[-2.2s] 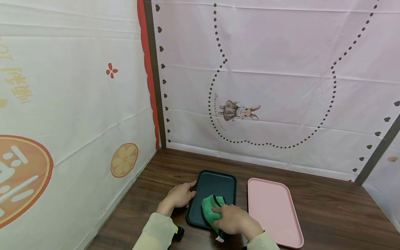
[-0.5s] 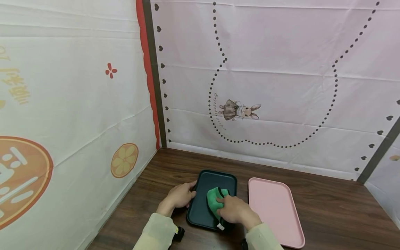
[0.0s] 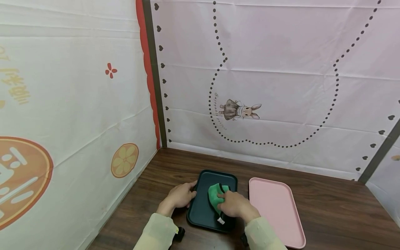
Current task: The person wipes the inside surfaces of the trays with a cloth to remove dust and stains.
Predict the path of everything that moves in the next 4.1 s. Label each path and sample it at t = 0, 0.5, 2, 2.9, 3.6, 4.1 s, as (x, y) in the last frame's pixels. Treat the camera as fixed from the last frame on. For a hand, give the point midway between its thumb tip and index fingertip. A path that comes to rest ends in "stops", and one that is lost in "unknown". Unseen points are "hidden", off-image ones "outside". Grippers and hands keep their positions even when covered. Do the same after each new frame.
green cleaning cloth with black trim: (217, 196) (218, 192) (220, 182) (218, 181) (215, 181) (213, 180)
right hand: (208, 200) (209, 195) (211, 184) (208, 183) (207, 183) (204, 183)

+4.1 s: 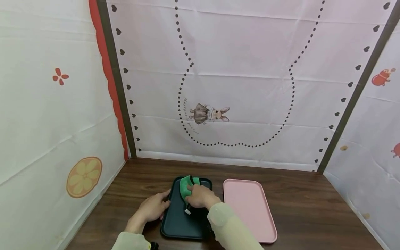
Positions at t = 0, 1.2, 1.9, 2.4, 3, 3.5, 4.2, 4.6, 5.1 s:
green cleaning cloth with black trim: (188, 187) (184, 192) (182, 199) (181, 203) (180, 206) (181, 206) (182, 205) (184, 203) (189, 199)
right hand: (178, 190) (174, 197) (171, 206) (170, 211) (168, 214) (168, 214) (171, 212) (173, 210) (179, 205)

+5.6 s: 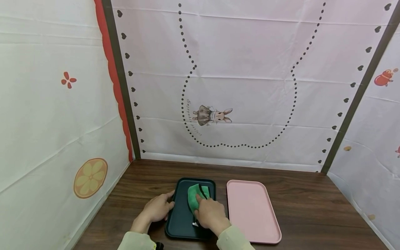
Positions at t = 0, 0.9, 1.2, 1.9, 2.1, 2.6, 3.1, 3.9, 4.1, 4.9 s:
green cleaning cloth with black trim: (198, 197) (203, 193) (203, 193) (204, 192) (204, 190) (205, 189) (209, 188) (222, 188) (224, 189) (236, 190)
left hand: (169, 195) (169, 195) (169, 195) (168, 193) (167, 191) (174, 186) (180, 183) (197, 183) (201, 184) (211, 187)
right hand: (187, 201) (192, 198) (192, 198) (193, 195) (193, 193) (194, 192) (199, 191) (211, 191) (214, 191) (225, 192)

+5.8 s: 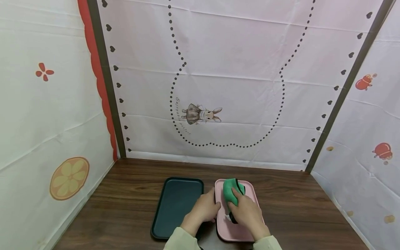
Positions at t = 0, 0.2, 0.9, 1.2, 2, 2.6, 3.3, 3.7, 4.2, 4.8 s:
left hand: (209, 193) (210, 194) (208, 199) stops

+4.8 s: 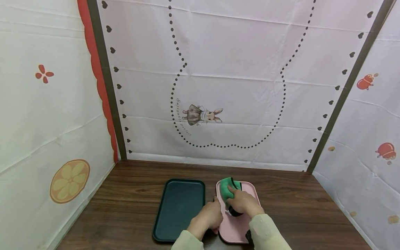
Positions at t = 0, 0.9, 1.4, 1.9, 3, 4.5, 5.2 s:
green cleaning cloth with black trim: (230, 190) (237, 189) (240, 190) (242, 190) (245, 195) (248, 207) (249, 209)
right hand: (219, 192) (226, 192) (229, 192) (231, 192) (233, 197) (235, 209) (235, 212)

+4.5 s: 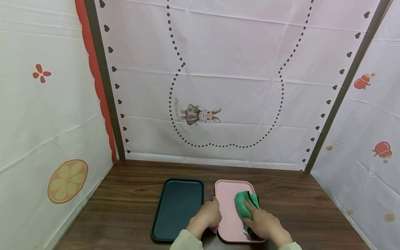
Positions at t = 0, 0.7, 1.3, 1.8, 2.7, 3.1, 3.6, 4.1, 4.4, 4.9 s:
green cleaning cloth with black trim: (246, 206) (247, 208) (245, 208) (240, 207) (232, 207) (230, 207) (229, 206) (229, 204) (228, 201) (227, 199)
right hand: (234, 209) (233, 211) (230, 211) (226, 211) (219, 211) (217, 211) (217, 210) (216, 208) (216, 205) (215, 202)

